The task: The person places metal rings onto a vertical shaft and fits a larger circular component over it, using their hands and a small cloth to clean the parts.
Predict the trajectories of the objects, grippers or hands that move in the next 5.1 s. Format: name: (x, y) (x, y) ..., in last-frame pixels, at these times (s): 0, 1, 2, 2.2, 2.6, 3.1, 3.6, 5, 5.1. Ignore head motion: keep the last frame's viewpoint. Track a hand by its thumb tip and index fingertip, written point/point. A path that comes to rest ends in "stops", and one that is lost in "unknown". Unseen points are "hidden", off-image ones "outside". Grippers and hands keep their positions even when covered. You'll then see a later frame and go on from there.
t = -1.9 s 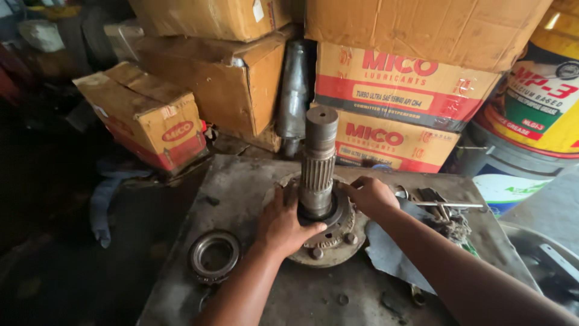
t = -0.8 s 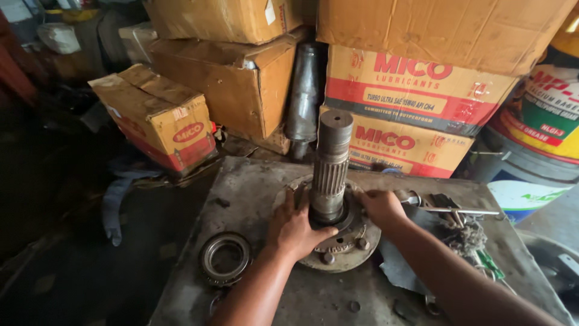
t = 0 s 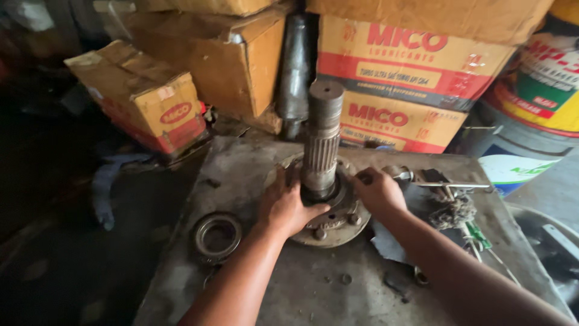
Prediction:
right hand: (350, 177)/(358, 178) (346, 169)/(355, 170) (340, 162)/(353, 159) (345, 176)/(354, 176) (348, 166)/(351, 167) (339, 174)/(354, 168) (341, 187)/(351, 177) (343, 188)/(343, 181) (342, 196)/(342, 183)

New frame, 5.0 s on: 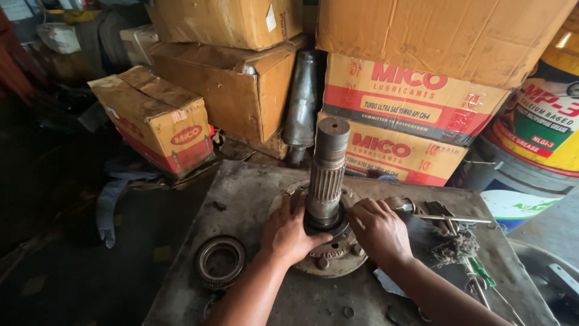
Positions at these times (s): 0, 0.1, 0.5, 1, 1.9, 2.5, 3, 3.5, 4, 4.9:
right hand: (350, 217)/(350, 210) (349, 225)/(349, 212) (342, 249)/(349, 211) (336, 264)/(343, 206) (361, 226)/(360, 214) (351, 215)/(351, 208) (334, 242)/(347, 206) (331, 272)/(345, 206) (328, 255)/(348, 196) (336, 271)/(350, 204)

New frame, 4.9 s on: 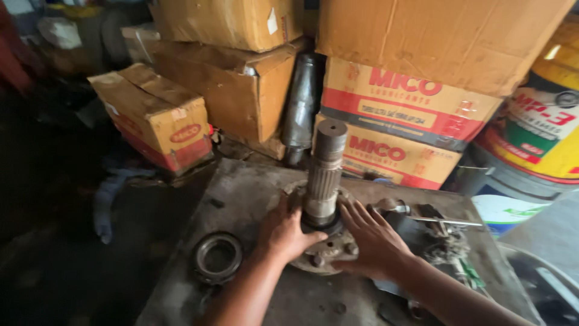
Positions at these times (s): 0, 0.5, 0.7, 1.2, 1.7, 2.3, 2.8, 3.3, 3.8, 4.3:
left hand: (323, 236)/(297, 189) (325, 240)/(298, 191) (324, 238)/(299, 191) (323, 238)/(299, 191) (321, 235)/(294, 189) (323, 237)/(296, 191) (324, 236)/(296, 188) (322, 237)/(297, 190) (303, 207)/(296, 197) (301, 213)/(285, 197)
right hand: (332, 268)/(347, 203) (332, 266)/(343, 199) (321, 254)/(338, 192) (330, 260)/(342, 195) (333, 270)/(349, 207) (328, 254)/(348, 201) (316, 265)/(349, 217) (322, 249)/(352, 213) (348, 230)/(352, 205) (354, 213)/(353, 201)

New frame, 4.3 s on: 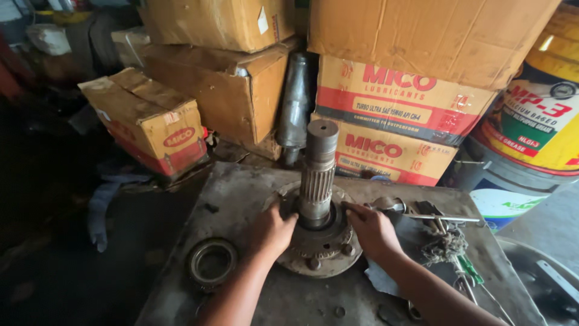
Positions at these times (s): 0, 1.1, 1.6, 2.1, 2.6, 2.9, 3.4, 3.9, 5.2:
right hand: (348, 215)/(346, 202) (346, 217)/(353, 213) (347, 210)/(351, 208) (343, 206)/(349, 205) (344, 218)/(348, 220) (343, 211)/(349, 214) (345, 218)/(352, 221) (347, 208)/(353, 209) (339, 195)/(345, 195)

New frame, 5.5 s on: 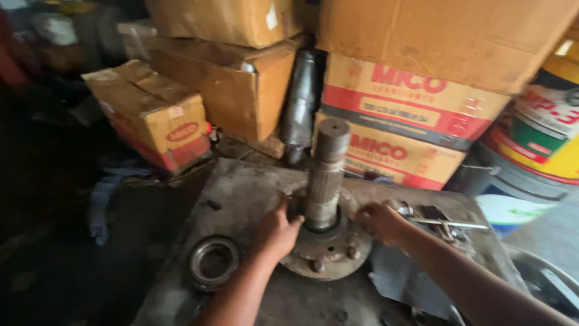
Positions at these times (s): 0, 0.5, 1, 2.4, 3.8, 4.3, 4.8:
right hand: (352, 216)/(355, 215) (351, 224)/(353, 214) (348, 239)/(353, 208) (326, 257)/(349, 219) (330, 250)/(354, 213) (328, 248)/(347, 206) (324, 224)/(338, 187)

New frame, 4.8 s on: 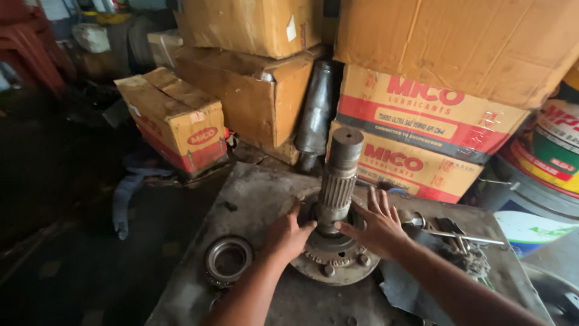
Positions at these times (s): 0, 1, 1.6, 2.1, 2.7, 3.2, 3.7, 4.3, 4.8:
right hand: (337, 230)/(352, 195) (355, 272)/(366, 224) (353, 262)/(364, 219) (348, 262)/(361, 214) (349, 251)/(362, 207) (350, 270)/(362, 213) (347, 260)/(360, 214) (353, 241)/(370, 202) (352, 244)/(363, 211)

